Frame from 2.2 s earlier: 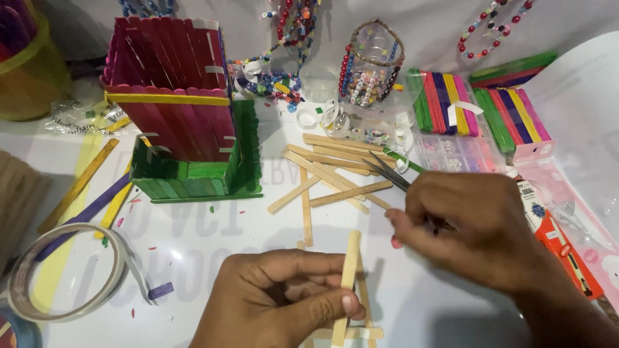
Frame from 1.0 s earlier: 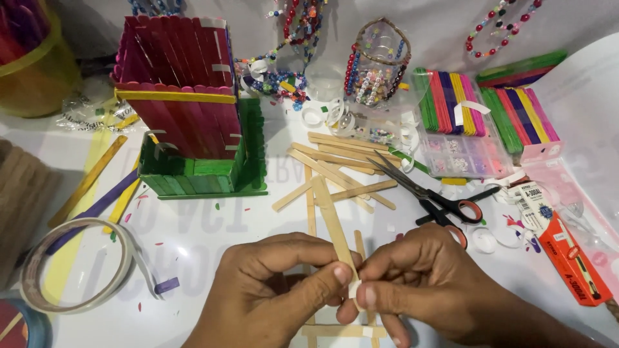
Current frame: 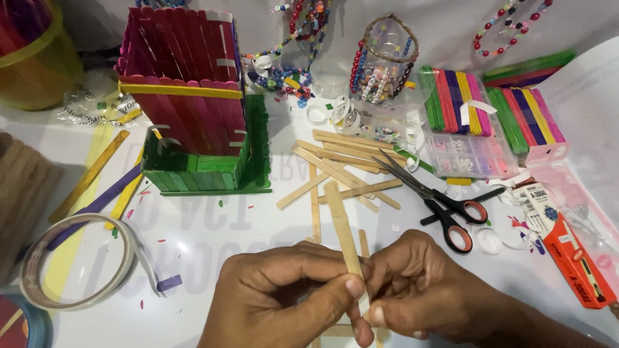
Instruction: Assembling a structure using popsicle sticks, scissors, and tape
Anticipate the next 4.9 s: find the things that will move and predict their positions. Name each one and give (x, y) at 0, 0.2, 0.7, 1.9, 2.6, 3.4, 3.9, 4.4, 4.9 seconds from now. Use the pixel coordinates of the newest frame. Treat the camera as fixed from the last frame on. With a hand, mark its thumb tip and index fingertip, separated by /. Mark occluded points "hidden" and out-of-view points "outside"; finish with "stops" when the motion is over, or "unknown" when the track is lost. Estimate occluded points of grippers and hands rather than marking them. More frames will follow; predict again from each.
plain popsicle stick with tape pieces: (349, 251) (342, 254) (333, 266) (324, 239) (343, 259) (344, 259) (355, 270) (346, 259) (348, 262)
left hand: (357, 286)/(364, 284) (358, 284)/(357, 293) (355, 299)/(354, 308) (339, 265)/(362, 254) (355, 285)/(364, 276) (363, 289)/(364, 291) (368, 296)/(363, 295) (358, 288)/(361, 289) (364, 295)/(362, 291)
right hand: (367, 314)/(362, 316) (369, 304)/(364, 306) (361, 327)/(360, 340) (342, 304)/(345, 283) (358, 313)/(355, 319) (377, 301)/(373, 325) (348, 294)/(394, 313) (371, 301)/(372, 315) (373, 309)/(377, 308)

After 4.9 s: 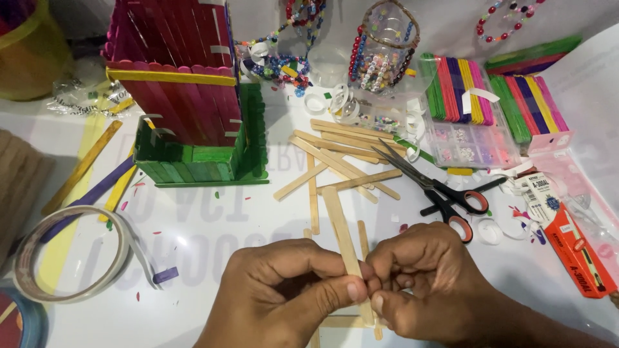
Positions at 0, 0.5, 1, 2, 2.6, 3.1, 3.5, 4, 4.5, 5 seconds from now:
plain popsicle stick with tape pieces: (348, 254) (344, 252) (341, 250) (344, 247) (346, 248) (349, 244) (370, 242) (397, 225) (389, 200) (398, 208)
left hand: (365, 288)/(363, 283) (355, 282)/(361, 270) (357, 274)/(359, 268) (357, 272)/(361, 272) (354, 277)/(361, 272) (352, 273)/(363, 253) (359, 283)/(361, 265) (358, 290)/(371, 250) (339, 257)/(348, 223) (331, 250)/(341, 224)
right hand: (373, 301)/(377, 301) (368, 298)/(373, 306) (359, 300)/(362, 304) (369, 299)/(370, 309) (361, 304)/(368, 314) (356, 302)/(365, 306) (359, 283)/(371, 287) (370, 269)/(375, 274) (423, 232)/(464, 250) (469, 157)/(445, 164)

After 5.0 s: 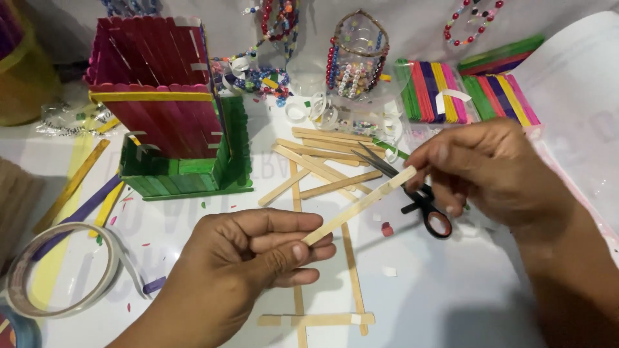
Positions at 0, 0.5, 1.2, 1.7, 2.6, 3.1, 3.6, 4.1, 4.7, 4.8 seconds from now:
plain popsicle stick with tape pieces: (360, 206) (347, 220) (303, 163) (305, 140) (380, 199) (359, 182) stops
plain popsicle stick with tape pieces: (316, 320) (316, 320) hidden hidden (266, 309) hidden hidden hidden hidden hidden
plain wooden popsicle stick: (299, 298) (299, 298) (299, 298) (299, 298) (299, 298) (280, 296) (270, 293) (268, 289) stops
plain wooden popsicle stick: (354, 277) (354, 277) (354, 277) (354, 277) (354, 277) (327, 293) (332, 270) (323, 271) stops
left hand: (309, 251)/(320, 225) (270, 254)/(295, 209) (251, 218)/(258, 200) (256, 196)/(253, 188) (256, 253)/(251, 264) (261, 343)/(275, 314) (255, 324)/(276, 284) (248, 333)/(236, 327) (250, 338)/(222, 342) (248, 341)/(223, 347)
right hand: (432, 155)/(413, 163) (399, 208)/(391, 214) (379, 229)/(366, 220) (357, 234)/(327, 240) (402, 226)/(411, 226) (329, 304)/(314, 273) (330, 268)/(321, 251) (322, 275)/(310, 249) (320, 279)/(312, 255) (319, 276)/(311, 250)

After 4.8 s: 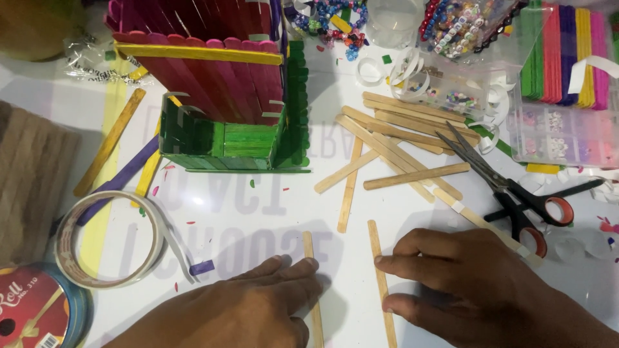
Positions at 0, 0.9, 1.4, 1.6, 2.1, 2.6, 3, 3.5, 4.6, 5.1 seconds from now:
plain popsicle stick with tape pieces: hidden hidden hidden (376, 284) (353, 250) (354, 246) (347, 242) (349, 243) (343, 253) (336, 251)
left hand: outside/(266, 347) outside (294, 345)/outside (303, 311)/(307, 306) (284, 266)/(291, 268) (281, 259)/(296, 265) (278, 253)/(283, 263) (283, 256)/(294, 259) (288, 265)/(290, 275) (293, 282)/(289, 263)
right hand: (386, 306)/(377, 269) (387, 312)/(375, 269) (452, 309)/(434, 264) (456, 335)/(435, 255) (417, 252)/(407, 236) (411, 244)/(404, 233) (405, 238)/(400, 234) (405, 242)/(401, 238) (395, 253)/(389, 231) (391, 247)/(390, 232)

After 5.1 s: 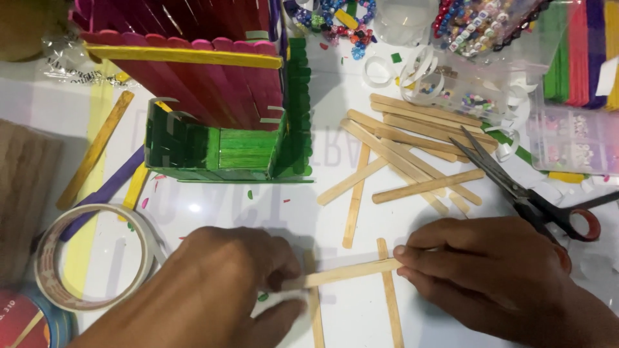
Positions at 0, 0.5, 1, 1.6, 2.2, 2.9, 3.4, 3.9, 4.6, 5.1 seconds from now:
left hand: (297, 305)/(293, 283) (299, 301)/(284, 283) (295, 290)/(283, 288) (299, 291)/(288, 279) (277, 303)/(269, 304) (267, 284)/(261, 303) (274, 283)/(268, 295) (270, 269)/(257, 304) (279, 267)/(264, 297) (268, 276)/(270, 294)
right hand: (403, 272)/(402, 256) (399, 287)/(397, 274) (395, 284)/(392, 267) (401, 288)/(398, 271) (404, 279)/(400, 260) (404, 272)/(397, 264) (412, 279)/(398, 263) (401, 269)/(401, 269) (408, 275)/(398, 267) (407, 272)/(398, 264)

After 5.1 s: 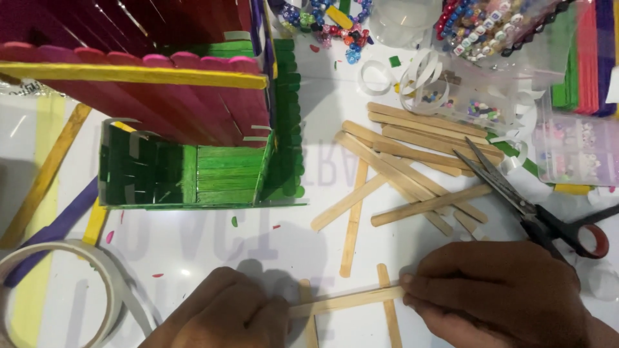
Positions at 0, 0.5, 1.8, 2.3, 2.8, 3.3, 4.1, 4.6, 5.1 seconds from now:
left hand: (261, 310)/(265, 333) (250, 300)/outside (264, 338)/(268, 338) (270, 324)/(272, 314) (271, 331)/(273, 300) (234, 310)/(238, 323) (181, 333)/outside (275, 313)/(274, 274) outside/(424, 343)
right hand: (417, 305)/(408, 296) (416, 309)/(405, 293) (413, 303)/(405, 299) (412, 305)/(402, 294) (411, 304)/(402, 294) (412, 304)/(404, 292) (429, 311)/(409, 272) (458, 263)/(447, 224) (425, 304)/(418, 285)

